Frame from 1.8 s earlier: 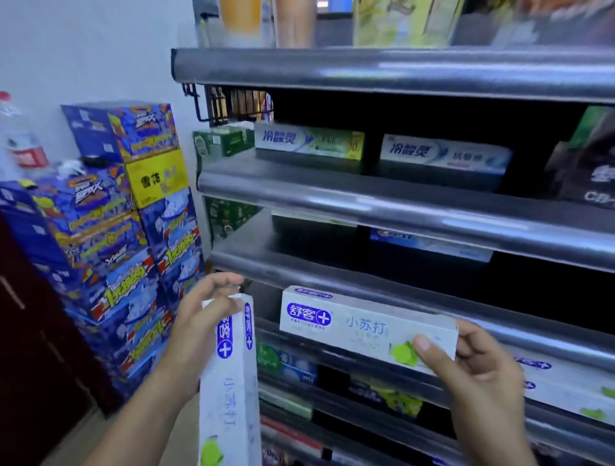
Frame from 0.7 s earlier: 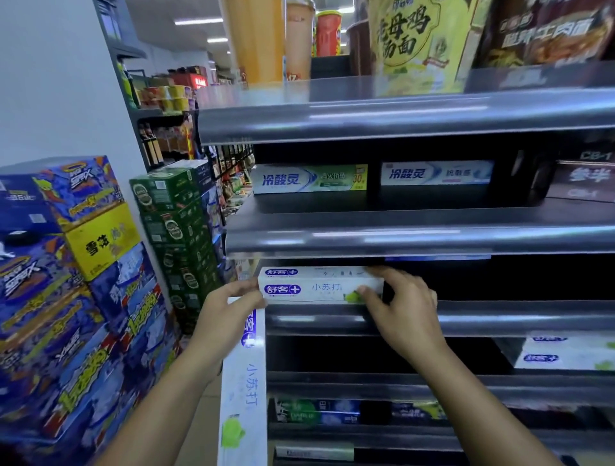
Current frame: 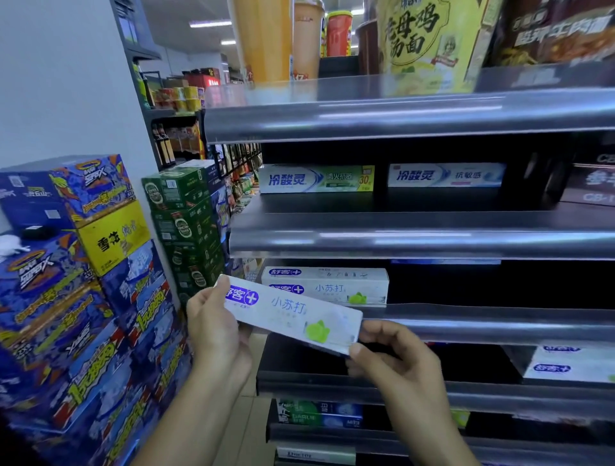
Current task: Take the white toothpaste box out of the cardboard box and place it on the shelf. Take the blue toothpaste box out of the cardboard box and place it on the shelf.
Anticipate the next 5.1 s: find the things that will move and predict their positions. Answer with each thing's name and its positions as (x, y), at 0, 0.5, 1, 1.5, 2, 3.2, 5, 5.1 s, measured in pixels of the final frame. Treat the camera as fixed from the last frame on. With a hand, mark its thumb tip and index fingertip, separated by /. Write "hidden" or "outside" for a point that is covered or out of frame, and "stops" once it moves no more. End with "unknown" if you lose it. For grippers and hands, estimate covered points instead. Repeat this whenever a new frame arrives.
white Saky toothpaste box: (290, 313) (327, 273) (324, 266) (322, 267) (321, 267) hidden hidden hidden
left hand: (224, 276)/(229, 281) (263, 273)/(260, 262) (273, 267)/(261, 258) (272, 284)/(260, 268) (271, 284)/(259, 268) outside unknown
right hand: (350, 350)/(360, 334) (394, 285)/(395, 277) (387, 267)/(386, 266) (377, 279)/(382, 271) (377, 278)/(384, 271) outside outside outside

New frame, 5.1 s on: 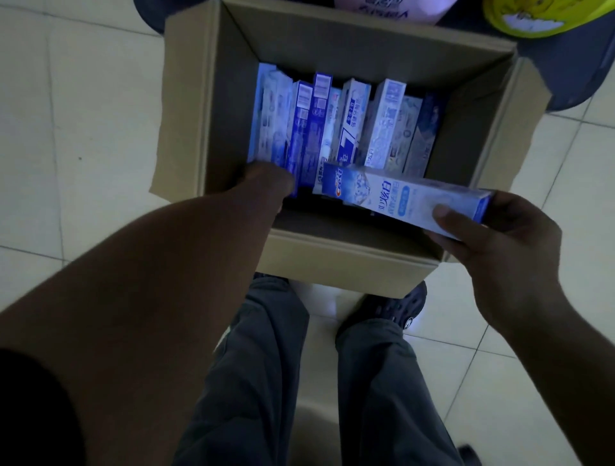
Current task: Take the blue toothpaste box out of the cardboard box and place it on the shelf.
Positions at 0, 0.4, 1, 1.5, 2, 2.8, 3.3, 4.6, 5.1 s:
light blue Crest toothpaste box: (404, 199) (417, 178) hidden hidden hidden hidden hidden hidden hidden
light blue Crest toothpaste box: (276, 120) (261, 110) hidden hidden hidden hidden hidden hidden hidden
left hand: (276, 175)/(269, 178) (240, 160)/(230, 159) unknown
right hand: (442, 210)/(454, 201) (489, 189)/(492, 184) unknown

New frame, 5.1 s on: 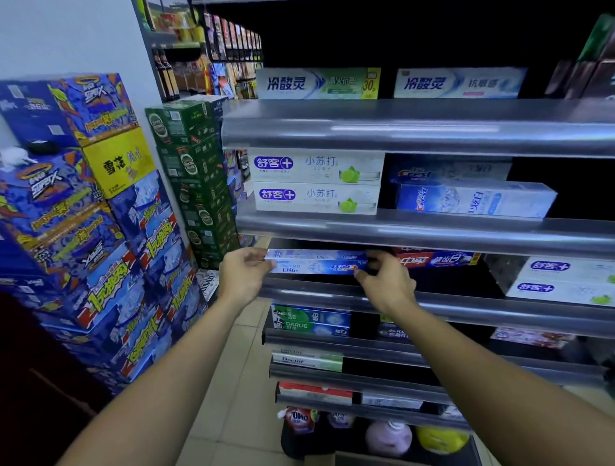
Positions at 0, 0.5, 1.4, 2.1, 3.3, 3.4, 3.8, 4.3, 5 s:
light blue Crest toothpaste box: (315, 261) (317, 267) (309, 296) (315, 264) hidden hidden hidden hidden hidden
left hand: (276, 263)/(269, 255) (292, 268)/(293, 252) (313, 314)/(305, 297) (273, 267)/(265, 262) outside outside outside outside outside
right hand: (355, 268)/(365, 255) (355, 273)/(361, 259) (368, 327)/(369, 309) (349, 271)/(362, 253) outside outside outside outside outside

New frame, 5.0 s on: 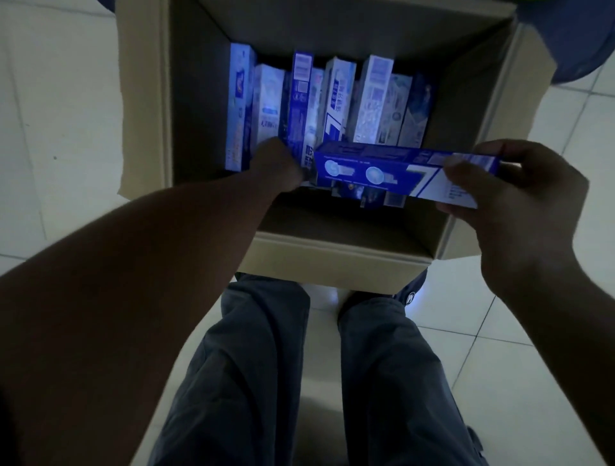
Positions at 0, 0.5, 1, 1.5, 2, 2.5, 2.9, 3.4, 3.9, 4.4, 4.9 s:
dark blue and white Crest 7 toothpaste box: (406, 174) (397, 111) hidden hidden hidden hidden hidden hidden hidden hidden hidden
dark blue and white Crest 7 toothpaste box: (299, 106) (193, 138) hidden hidden hidden hidden hidden hidden hidden hidden hidden
left hand: (308, 170)/(288, 157) (149, 141)/(134, 118) unknown
right hand: (458, 155)/(476, 154) (517, 62)/(573, 44) unknown

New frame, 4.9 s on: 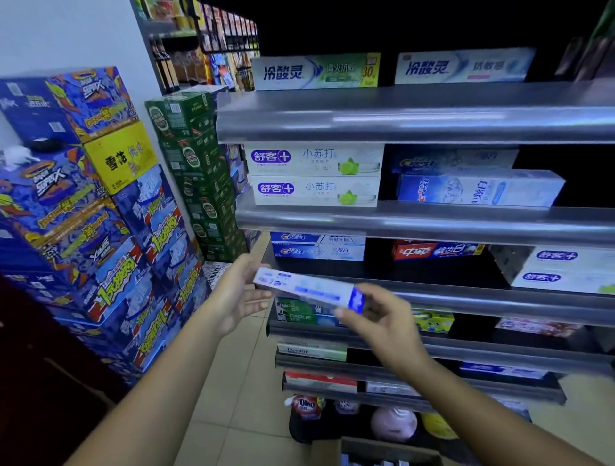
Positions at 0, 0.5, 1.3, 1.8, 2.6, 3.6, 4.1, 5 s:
dark blue and white Crest 7 toothpaste box: (309, 288) (324, 292) (316, 261) (315, 245) hidden hidden hidden hidden
left hand: (256, 258)/(273, 271) (278, 298)/(273, 283) (280, 262)/(270, 250) (285, 245)/(274, 241) outside outside outside outside
right hand: (337, 312)/(340, 294) (369, 294)/(367, 297) (353, 271)/(355, 263) (344, 263)/(353, 254) outside outside outside outside

